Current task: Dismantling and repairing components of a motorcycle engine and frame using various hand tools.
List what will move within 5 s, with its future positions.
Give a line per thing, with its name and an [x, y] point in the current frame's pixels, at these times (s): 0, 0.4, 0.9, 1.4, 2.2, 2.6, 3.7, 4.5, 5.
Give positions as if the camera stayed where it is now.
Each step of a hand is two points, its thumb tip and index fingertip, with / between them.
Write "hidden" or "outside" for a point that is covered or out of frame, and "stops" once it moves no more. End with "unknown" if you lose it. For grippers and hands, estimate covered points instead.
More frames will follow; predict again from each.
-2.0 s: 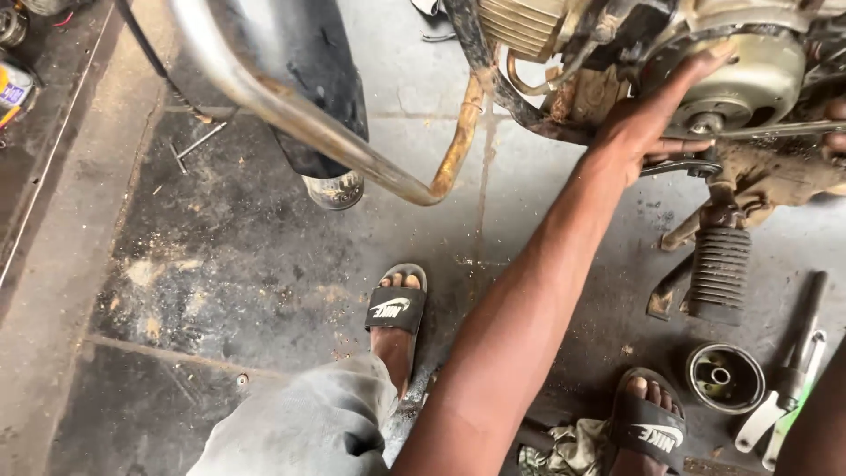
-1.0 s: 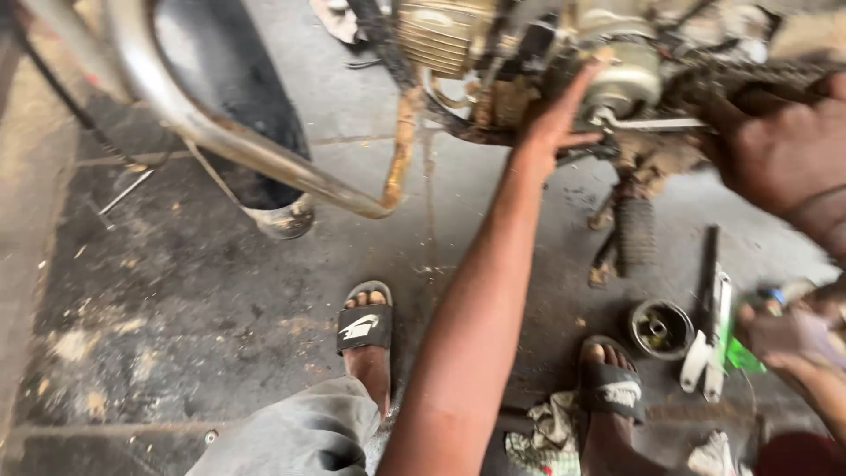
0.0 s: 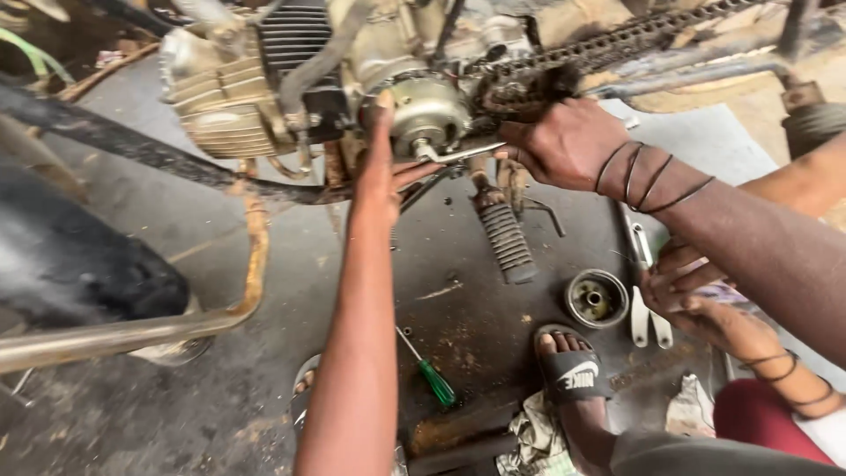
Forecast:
steel ring spanner: [484, 149] [498, 171] [591, 233] [608, 133] [558, 151] [531, 148] [501, 153] [483, 147] [469, 142]
left hand: [378, 108]/[383, 124] [398, 106]/[354, 129] [407, 95]/[380, 128] [405, 100]/[382, 130] [410, 96]/[385, 130] [414, 121]/[406, 135] [409, 141]/[420, 148] [381, 162]/[383, 163] [384, 146]/[404, 166]
right hand: [511, 149]/[507, 135] [551, 199]/[507, 183] [573, 227]/[530, 221] [558, 145]/[540, 169] [536, 156]/[509, 173] [546, 136]/[527, 155] [496, 138]/[487, 137] [461, 167]/[466, 162] [459, 164]/[463, 160]

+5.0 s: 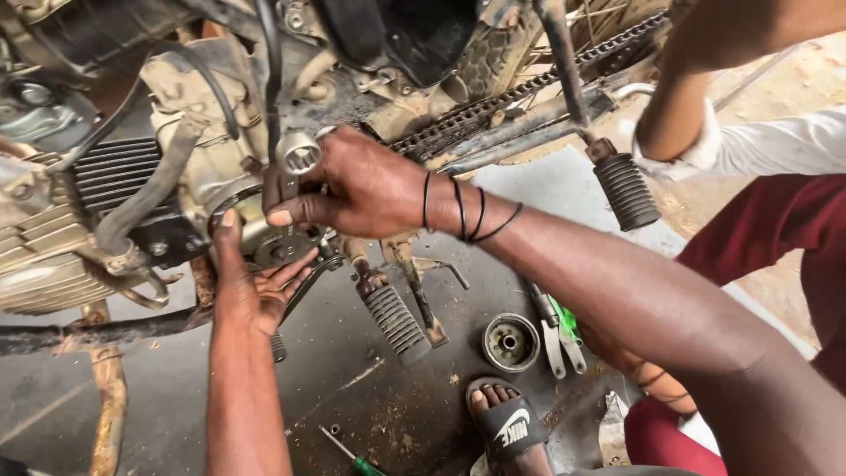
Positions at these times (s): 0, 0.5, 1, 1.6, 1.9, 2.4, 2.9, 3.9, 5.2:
steel ring spanner: [290, 198] [304, 206] [283, 178] [325, 200] [338, 207] [329, 238] [384, 225] hidden [366, 210]
left hand: [227, 219]/[271, 230] [235, 216]/[263, 235] [211, 218]/[267, 205] [212, 240]/[253, 236] [216, 236]/[257, 240] [238, 227]/[261, 236] [252, 224]/[272, 228] [235, 215]/[277, 214] [257, 220]/[282, 221]
right hand: [283, 222]/[293, 215] [284, 158]/[297, 159] [304, 224]/[319, 219] [294, 230]/[319, 234] [377, 201]/[385, 198] [331, 246]/[340, 225] [365, 240]/[376, 226] [303, 270]/[318, 248] [385, 250]/[399, 245]

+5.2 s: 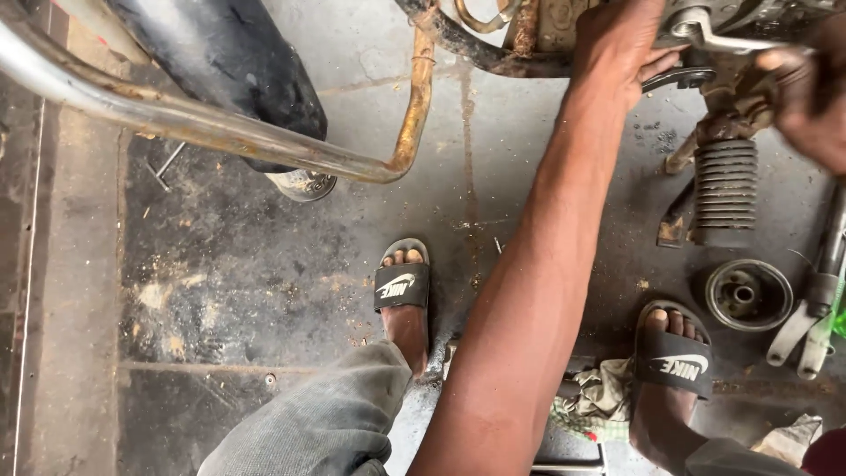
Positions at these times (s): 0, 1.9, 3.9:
steel ring spanner: [780, 49] [769, 66] [778, 11]
left hand: outside/[658, 6] outside/[646, 5] outside
right hand: [753, 112]/[763, 119] [784, 83]/[793, 96] [823, 112]/[838, 115]

